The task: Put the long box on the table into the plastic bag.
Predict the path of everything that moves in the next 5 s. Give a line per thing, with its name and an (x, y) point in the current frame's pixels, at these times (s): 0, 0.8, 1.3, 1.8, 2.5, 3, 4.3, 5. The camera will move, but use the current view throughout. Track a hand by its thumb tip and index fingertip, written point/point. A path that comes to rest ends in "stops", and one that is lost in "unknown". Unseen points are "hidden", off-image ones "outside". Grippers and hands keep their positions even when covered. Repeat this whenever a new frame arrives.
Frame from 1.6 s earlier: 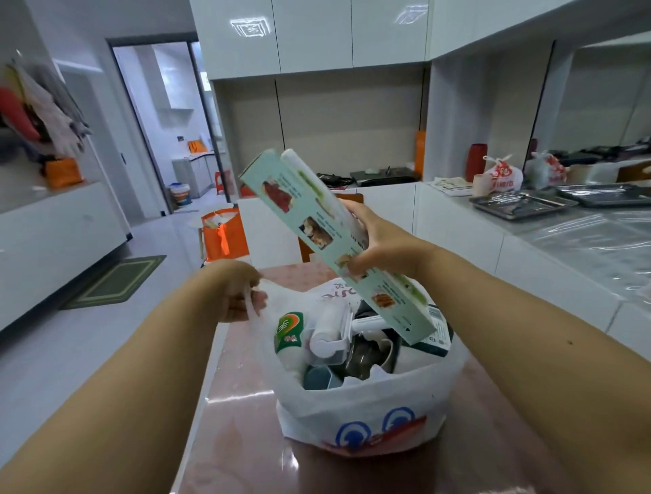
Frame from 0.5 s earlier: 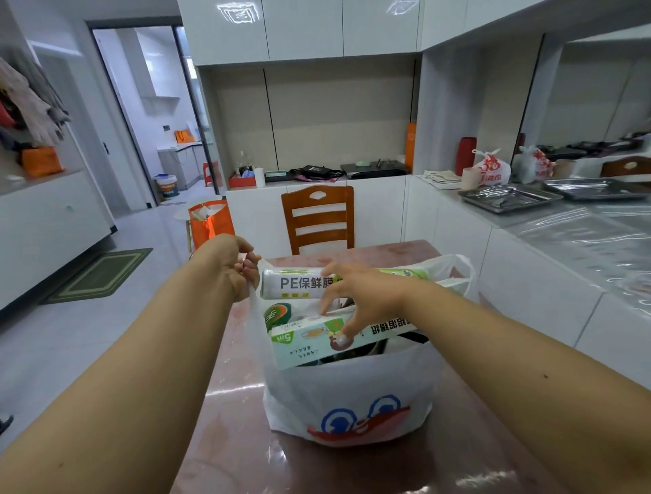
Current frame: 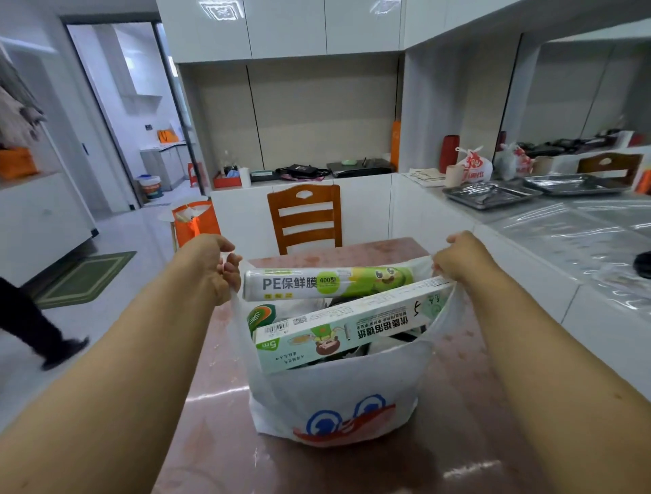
long green and white box: (354, 326) (354, 326) (387, 276) (375, 281) (374, 287) (375, 291) (346, 313) (343, 299)
white plastic bag with cartoon face: (338, 379) (361, 329) (371, 331) (366, 330) (367, 333) (366, 334) (357, 345) (356, 333)
left hand: (238, 252)/(243, 256) (287, 222)/(285, 229) (391, 288)/(391, 250) (367, 292)/(376, 254) (388, 296)/(382, 254) (391, 301)/(384, 256) (296, 279)/(287, 285) (283, 272)/(282, 281)
right hand: (436, 259)/(450, 247) (423, 172)/(424, 179) (448, 149)/(429, 180) (469, 156)/(449, 187) (439, 154)/(422, 189) (441, 159)/(424, 190) (368, 224)/(368, 232) (379, 294)/(368, 270)

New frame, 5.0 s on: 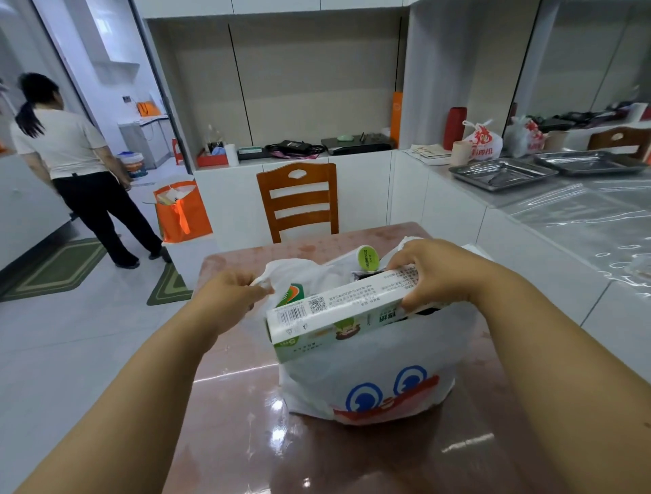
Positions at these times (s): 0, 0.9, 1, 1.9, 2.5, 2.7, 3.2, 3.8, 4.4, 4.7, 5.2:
long green and white box: (351, 313) (367, 306) stops
roll of cling film: (348, 265) (348, 265) (348, 265) (336, 235) (366, 135) (322, 187) (353, 259) (374, 239) stops
white plastic bag with cartoon face: (368, 359) (369, 362) (367, 361) (357, 357) (367, 355) (368, 355) (371, 353) (371, 346) (374, 329) stops
left hand: (274, 281)/(274, 294) (274, 255)/(273, 267) (271, 256)/(271, 268) (268, 243)/(273, 257) (244, 228)/(265, 233) (240, 227)/(264, 233) (244, 217)/(270, 229) (258, 204)/(265, 216) (285, 207)/(285, 216) (284, 214)/(278, 222) (305, 222)/(294, 227)
right hand: (396, 309)/(381, 276) (395, 223)/(413, 234) (396, 189)/(418, 190) (346, 224)/(366, 228) (360, 227)/(363, 194) (368, 247)/(365, 216) (384, 235)/(385, 245) (455, 180)/(455, 167) (445, 139)/(429, 172) (446, 138)/(442, 160) (469, 131)/(447, 167)

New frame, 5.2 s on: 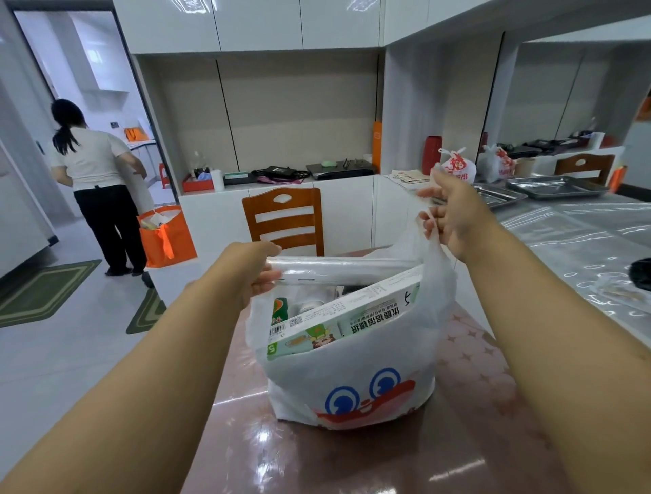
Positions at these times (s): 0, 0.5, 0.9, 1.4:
left hand: (282, 251)/(272, 255) (270, 232)/(272, 246) (275, 243)/(280, 263) (271, 242)/(262, 252)
right hand: (432, 166)/(414, 197) (424, 178)/(418, 196) (428, 178)/(427, 196) (430, 181)/(434, 202)

